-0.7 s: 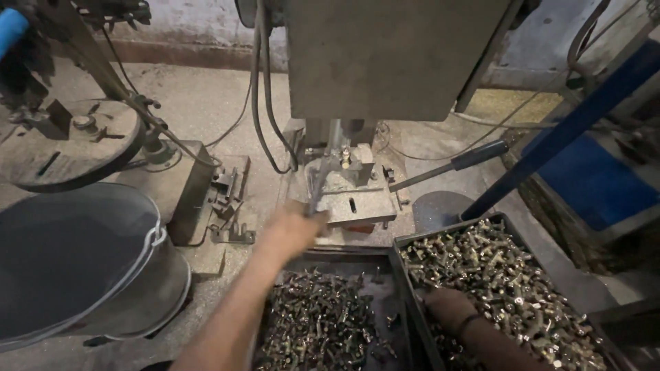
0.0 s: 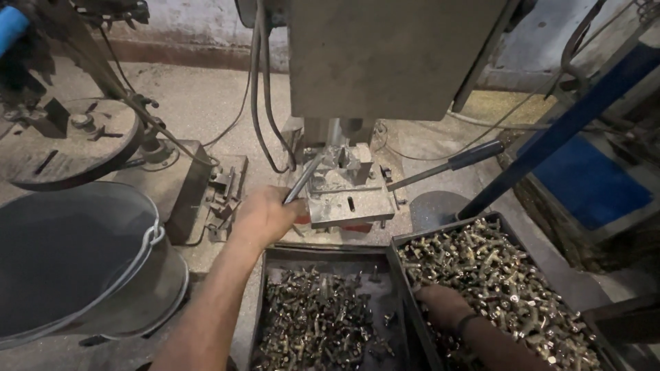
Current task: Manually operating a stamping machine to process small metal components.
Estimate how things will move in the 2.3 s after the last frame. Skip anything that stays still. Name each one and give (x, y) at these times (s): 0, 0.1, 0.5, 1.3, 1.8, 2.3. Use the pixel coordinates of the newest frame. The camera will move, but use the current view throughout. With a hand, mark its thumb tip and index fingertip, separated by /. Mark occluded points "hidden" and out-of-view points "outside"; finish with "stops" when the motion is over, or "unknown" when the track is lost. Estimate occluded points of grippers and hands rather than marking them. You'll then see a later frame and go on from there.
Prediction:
thin metal clamp lever: (301, 182) (302, 182) (305, 184) (328, 200) (328, 197) (324, 194)
long machine lever with black grip: (449, 166) (449, 166) (449, 166) (447, 170) (449, 198) (446, 183)
small brass component: hidden hidden (397, 226) (345, 154) stops
left hand: (304, 206)/(293, 210) (304, 207)/(293, 212) (307, 208)/(292, 208) (344, 210)/(348, 233) (343, 207)/(346, 227) (339, 207)/(344, 223)
right hand: (424, 312)/(417, 302) (426, 310)/(420, 301) (391, 235)/(396, 228) (452, 168)/(477, 130) (453, 235)/(479, 177) (439, 273)/(439, 256)

